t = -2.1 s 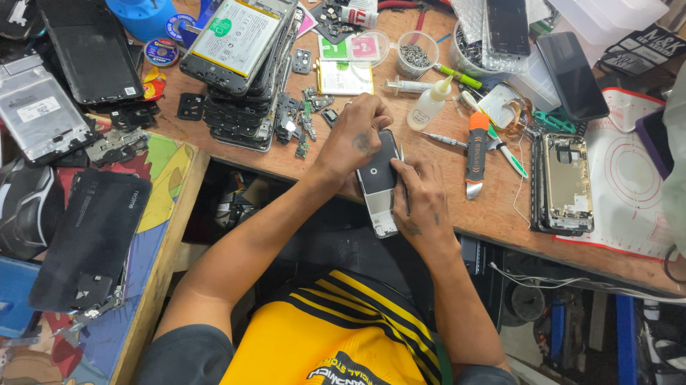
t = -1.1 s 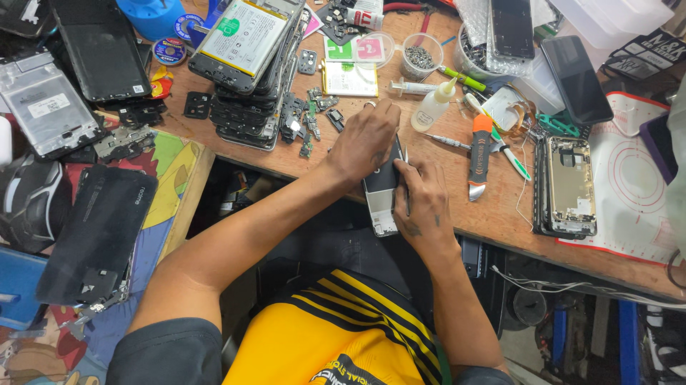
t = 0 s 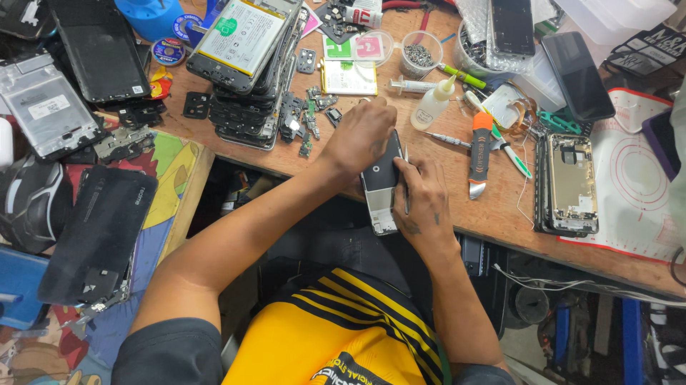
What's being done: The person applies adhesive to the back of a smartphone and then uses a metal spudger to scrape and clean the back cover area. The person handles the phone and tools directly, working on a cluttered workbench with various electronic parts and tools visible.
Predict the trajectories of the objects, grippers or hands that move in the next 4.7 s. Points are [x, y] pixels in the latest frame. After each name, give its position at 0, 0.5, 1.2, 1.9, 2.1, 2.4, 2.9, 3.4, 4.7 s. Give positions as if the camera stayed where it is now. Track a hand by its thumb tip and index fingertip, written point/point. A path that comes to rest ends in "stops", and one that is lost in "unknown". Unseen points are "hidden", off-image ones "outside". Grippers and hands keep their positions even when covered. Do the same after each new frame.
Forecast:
metal tweezers: [406, 184] [405, 183] [405, 182] [407, 183] [405, 183] [404, 182] [403, 183] [404, 182] [429, 165]
left hand: [387, 128]/[385, 125] [391, 134]/[396, 125] [393, 128]/[397, 122] [390, 135]/[394, 128] [391, 134]/[397, 126] [396, 126]/[398, 123] [395, 134]/[398, 120] [394, 137]/[399, 109] [389, 128]/[388, 128]
right hand: [402, 185]/[397, 159] [401, 184]/[398, 160] [401, 186]/[397, 160] [403, 184]/[399, 160] [401, 185]/[397, 162] [402, 185]/[398, 160] [400, 184]/[397, 160] [400, 181]/[397, 159] [420, 157]/[422, 160]

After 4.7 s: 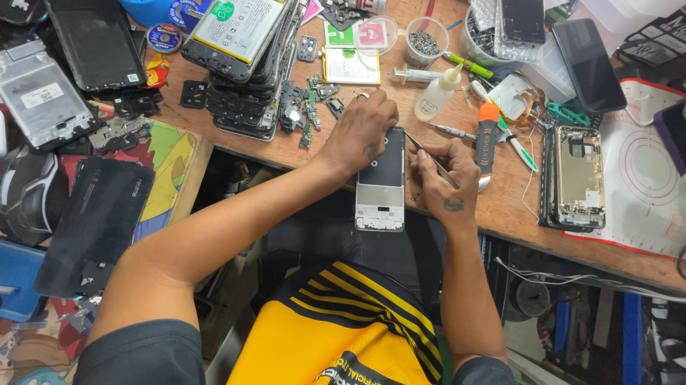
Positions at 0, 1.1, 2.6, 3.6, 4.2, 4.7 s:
left hand: [391, 121]/[391, 121] [391, 122]/[389, 121] [392, 132]/[396, 126] [381, 137]/[398, 118] [386, 132]/[398, 117] [393, 127]/[396, 116]

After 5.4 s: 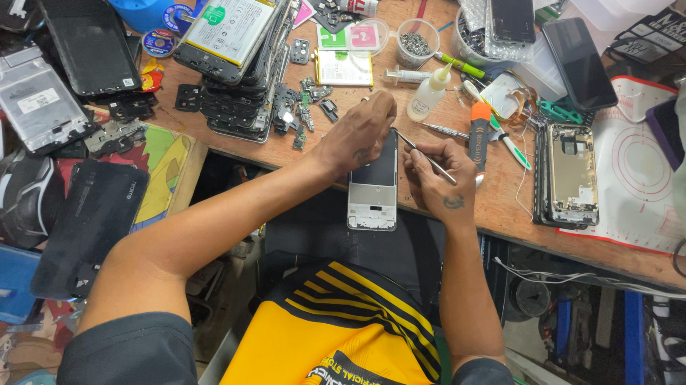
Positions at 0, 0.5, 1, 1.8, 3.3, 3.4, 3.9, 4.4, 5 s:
black and silver phone frame: [373, 179] [377, 180] [380, 179] [376, 180] [372, 177] [372, 177] [370, 174] [362, 164] [361, 163]
metal tweezers: [428, 158] [428, 157] [429, 159] [426, 159] [426, 173] [428, 173] [436, 176] stops
left hand: [387, 122]/[388, 112] [389, 120]/[390, 110] [380, 90]/[377, 94] [374, 123]/[373, 118] [379, 93]/[371, 100] [364, 92]/[358, 90] [404, 178]/[379, 127] [386, 177]/[379, 135] [384, 176]/[379, 135]
right hand: [415, 153]/[418, 149] [416, 152]/[417, 149] [417, 152]/[419, 149] [413, 157]/[417, 151] [413, 169]/[416, 161] [416, 168]/[418, 161] [425, 169]/[430, 164] stops

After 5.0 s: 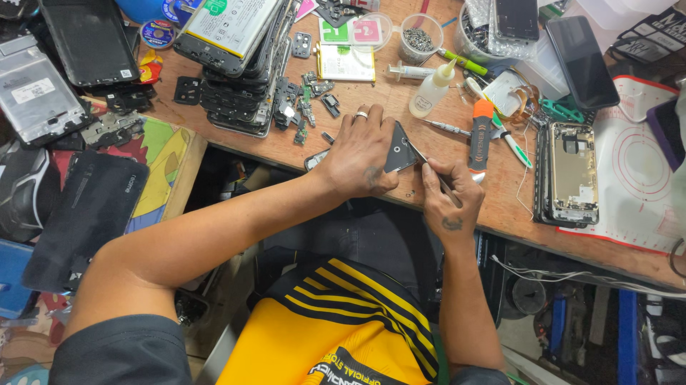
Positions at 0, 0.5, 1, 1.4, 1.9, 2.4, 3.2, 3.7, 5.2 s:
left hand: [387, 173]/[383, 131] [387, 171]/[382, 133] [388, 171]/[382, 133] [396, 179]/[383, 126] [400, 174]/[385, 130] [399, 172]/[382, 132] [400, 174]/[384, 131] [401, 175]/[385, 130] [396, 171]/[381, 130]

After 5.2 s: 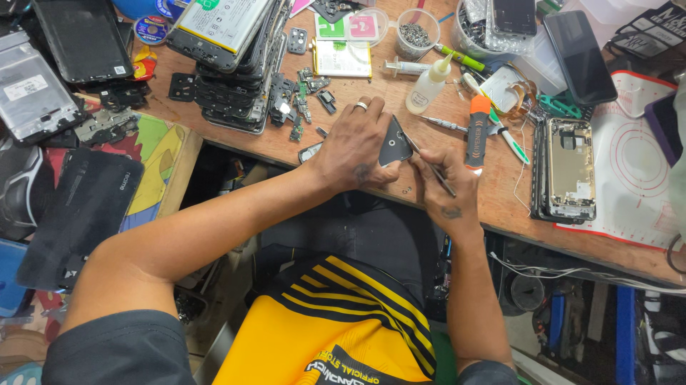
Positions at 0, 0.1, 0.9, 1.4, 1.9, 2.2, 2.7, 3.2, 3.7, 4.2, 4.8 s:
metal tweezers: [430, 166] [435, 164] [448, 158] [448, 163] [445, 164] [443, 166] [441, 168] [448, 164] [437, 180] [430, 176] [445, 169]
left hand: [394, 166]/[379, 125] [393, 166]/[379, 124] [391, 168]/[382, 123] [399, 139]/[399, 119] [394, 128]/[400, 124] [394, 129]/[402, 119] [401, 112]/[401, 106] [385, 80]/[381, 75] [406, 165]/[387, 118] [402, 163]/[388, 117] [406, 160]/[406, 121]
right hand: [418, 162]/[423, 160] [421, 159]/[423, 156] [435, 149]/[437, 149] [437, 155]/[439, 153] [434, 158]/[438, 156] [430, 161]/[434, 157] [429, 161]/[432, 158] [438, 159]/[443, 155] [428, 172]/[430, 172] [420, 169]/[422, 170] [434, 161]/[437, 158]

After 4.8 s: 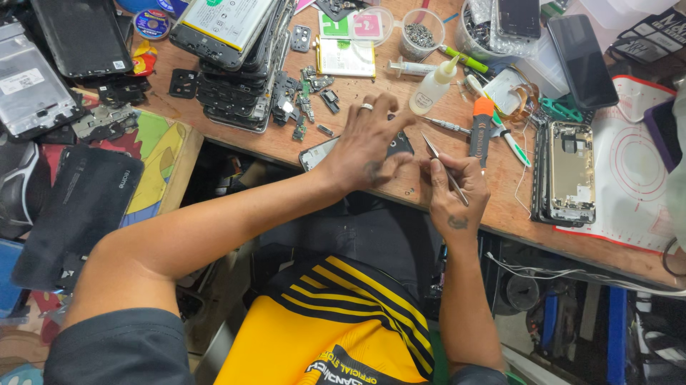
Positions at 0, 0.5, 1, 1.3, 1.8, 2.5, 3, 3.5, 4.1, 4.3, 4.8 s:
metal tweezers: [446, 171] [443, 171] [444, 171] [442, 172] [433, 178] [458, 173] [484, 181] [444, 179] [429, 184] [426, 184] [429, 176]
left hand: [408, 162]/[409, 123] [404, 133]/[406, 132] [407, 129]/[405, 124] [408, 124]/[403, 117] [405, 103]/[403, 98] [390, 83]/[392, 78] [423, 127]/[413, 131] [403, 176]/[386, 120] [402, 184]/[393, 126] stops
right hand: [435, 164]/[438, 160] [431, 164]/[436, 160] [433, 165]/[437, 160] [430, 166]/[436, 162] [420, 172]/[424, 166] [452, 165]/[455, 163] [488, 175]/[484, 174] [435, 170]/[441, 165] [421, 172]/[425, 173] [419, 171]/[424, 173] [421, 166]/[425, 166]

